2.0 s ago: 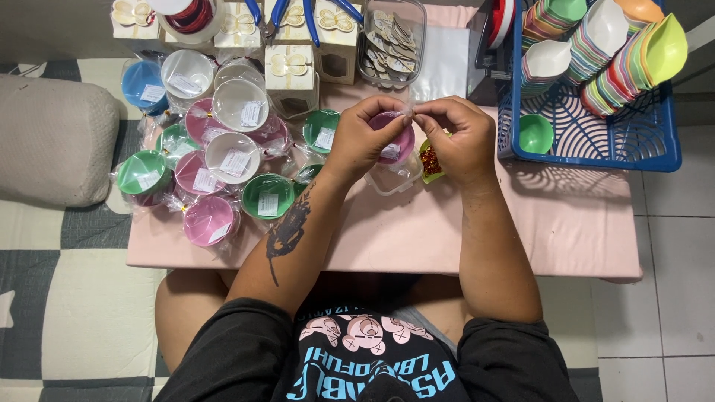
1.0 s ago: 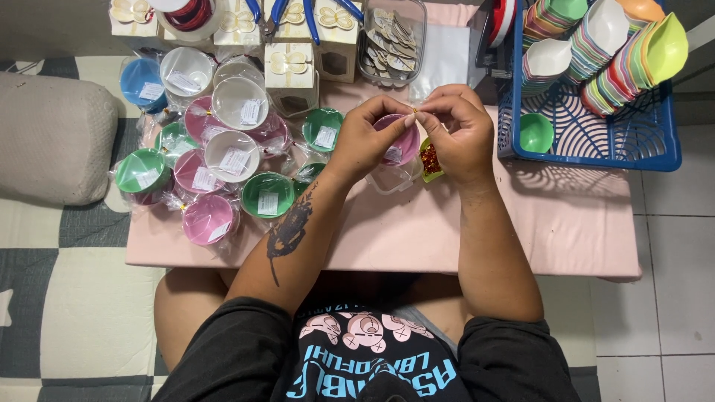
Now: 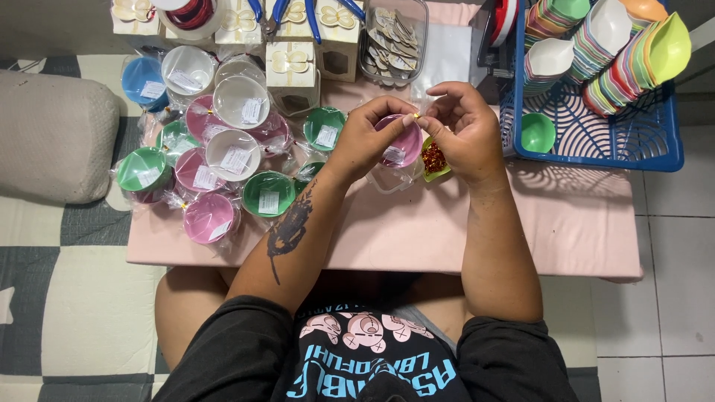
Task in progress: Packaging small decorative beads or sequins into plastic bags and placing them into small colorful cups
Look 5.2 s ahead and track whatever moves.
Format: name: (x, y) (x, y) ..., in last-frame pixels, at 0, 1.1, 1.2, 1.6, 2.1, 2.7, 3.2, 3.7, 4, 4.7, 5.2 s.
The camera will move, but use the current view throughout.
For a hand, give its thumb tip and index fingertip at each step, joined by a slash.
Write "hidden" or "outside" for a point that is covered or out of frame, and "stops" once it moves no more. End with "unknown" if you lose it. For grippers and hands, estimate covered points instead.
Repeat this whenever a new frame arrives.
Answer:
left hand: (413, 120)/(416, 114) (410, 113)/(409, 110) (411, 114)/(411, 111) (410, 114)/(410, 109) (409, 115)/(404, 113) (405, 109)/(405, 107) (415, 114)/(413, 109) (404, 106)/(404, 109) (407, 112)/(407, 114) (403, 103)/(401, 103) (404, 108)/(403, 106)
right hand: (418, 117)/(432, 89) (418, 111)/(421, 107) (421, 109)/(424, 108) (424, 106)/(425, 109) (426, 108)/(426, 109) (431, 105)/(431, 108) (425, 116)/(424, 116) (423, 105)/(420, 109) (423, 103)/(422, 107) (412, 109)/(414, 102) (408, 115)/(412, 109)

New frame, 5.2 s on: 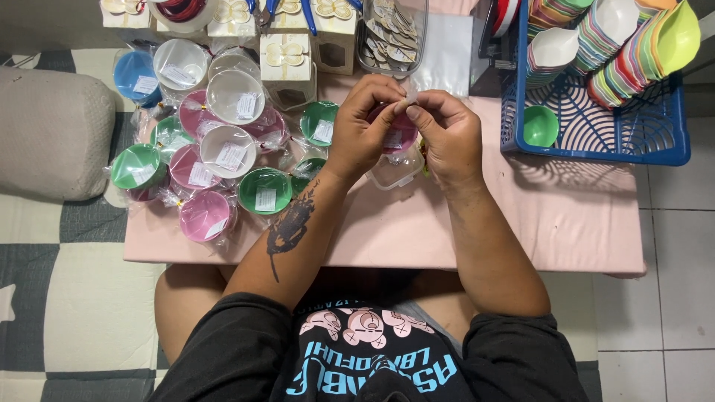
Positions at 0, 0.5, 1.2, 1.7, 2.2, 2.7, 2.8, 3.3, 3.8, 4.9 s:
pink cup in clear bag with gold tie: (394, 127) (395, 127) (395, 125) (394, 126) (393, 134) (395, 135) (395, 135) (392, 140) (396, 134) (404, 139)
left hand: (403, 102)/(402, 100) (408, 108)/(406, 101) (411, 105)/(410, 95) (409, 103)/(411, 100) (410, 114)/(410, 112) (411, 112)/(414, 111) (411, 112)/(414, 110) (409, 125)/(413, 124) (414, 114)/(418, 105) (412, 114)/(416, 113)
right hand: (407, 109)/(411, 102) (409, 107)/(415, 101) (427, 97)/(425, 97) (425, 97)/(423, 95) (415, 118)/(417, 103) (416, 110)/(418, 110) (417, 109)/(420, 109) (413, 114)/(416, 118) (418, 102)/(424, 106) (423, 104)/(430, 104)

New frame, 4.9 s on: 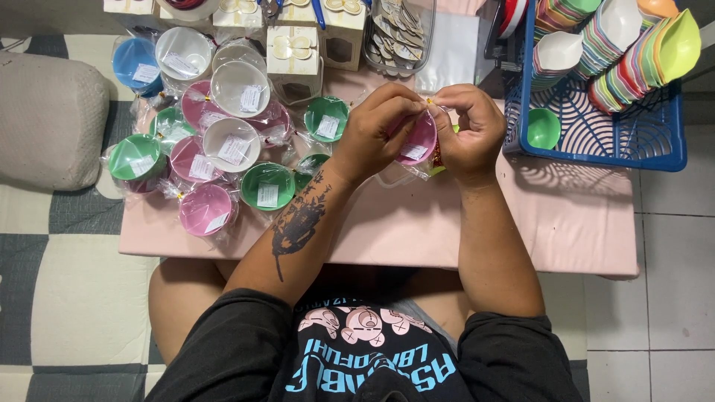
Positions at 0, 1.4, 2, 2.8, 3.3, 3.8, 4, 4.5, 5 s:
pink cup in clear bag with gold tie: (411, 136) (407, 138) (402, 143) (410, 131) (409, 117) (409, 121) (408, 121) (407, 124) (407, 128)
left hand: (420, 112)/(424, 111) (418, 108)/(417, 109) (419, 120)/(419, 121) (431, 127)/(428, 98) (427, 112)/(418, 98) (422, 110)/(428, 90) (425, 112)/(428, 92) (422, 112)/(424, 97) (424, 114)/(430, 102)
right hand: (431, 102)/(438, 102) (428, 107)/(435, 111) (421, 115)/(431, 122) (437, 104)/(447, 108) (436, 104)/(438, 89) (431, 102)/(435, 96) (431, 105)/(442, 94) (434, 100)/(437, 103) (443, 92)/(438, 100)

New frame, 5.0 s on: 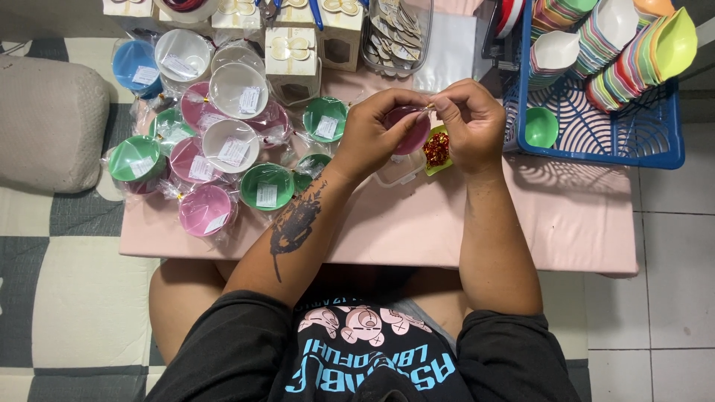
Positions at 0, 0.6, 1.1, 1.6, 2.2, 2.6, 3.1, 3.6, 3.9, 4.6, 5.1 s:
pink cup in clear bag with gold tie: (406, 128) (405, 132) (404, 139) (402, 143) (397, 146) stops
left hand: (422, 114)/(427, 102) (424, 115)/(428, 102) (425, 119)/(428, 109) (428, 136)/(428, 122) (423, 132)/(425, 129) (424, 132)/(427, 125) (421, 136)/(424, 129) (419, 140)/(425, 135) (423, 137)/(427, 129) (427, 138)/(428, 130) (417, 135)/(420, 131)
right hand: (441, 92)/(436, 100) (439, 93)/(437, 99) (435, 96)/(428, 97) (426, 103)/(428, 103) (430, 114)/(429, 110) (428, 113)/(431, 110) (423, 125)/(421, 117) (426, 120)/(425, 118) (424, 118)/(426, 116) (423, 115)/(422, 114) (426, 117)/(419, 123)

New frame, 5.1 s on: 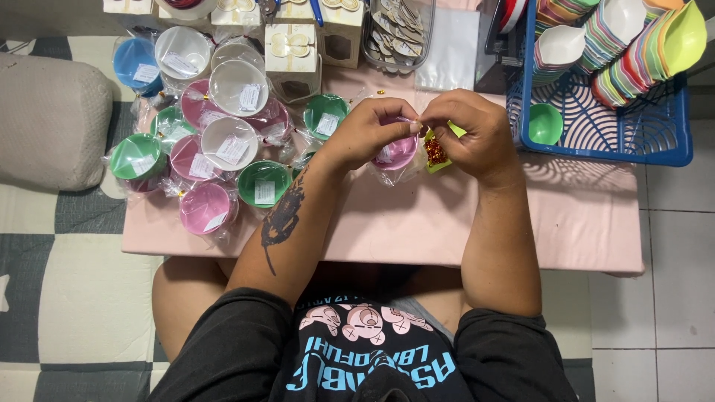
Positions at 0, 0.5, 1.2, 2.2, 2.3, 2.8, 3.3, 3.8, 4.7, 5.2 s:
left hand: (417, 132)/(421, 128) (414, 134)/(420, 131) (415, 131)/(424, 126) (411, 126)/(415, 126) (411, 127)/(414, 124) (413, 116)/(421, 123) (418, 107)/(421, 113) (420, 109)/(425, 114) (419, 111)/(418, 117) (416, 119)/(416, 123)
right hand: (427, 114)/(420, 120) (421, 124)/(418, 125) (420, 121)/(418, 120) (420, 116)/(411, 118) (418, 118)/(412, 117) (424, 109)/(417, 116) (429, 103)/(432, 97) (427, 108)/(433, 102) (423, 109)/(428, 108) (423, 110)/(427, 106)

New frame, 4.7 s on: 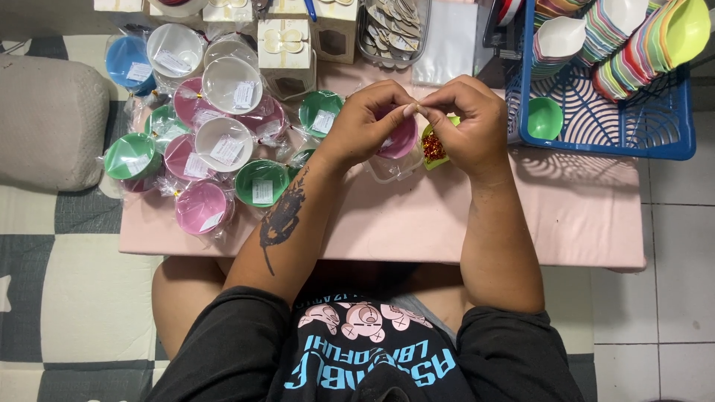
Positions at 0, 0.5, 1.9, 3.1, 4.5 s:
pink cup in clear bag with gold tie: (394, 132) (392, 131) (398, 121) (382, 134) (320, 110)
left hand: (415, 107)/(414, 113) (413, 115)/(412, 119) (398, 92)/(386, 103) (355, 129)/(344, 133) (406, 92)/(407, 82)
right hand: (420, 105)/(424, 104) (419, 106)/(424, 102) (402, 122)/(404, 93) (484, 95)/(464, 53) (445, 114)/(428, 98)

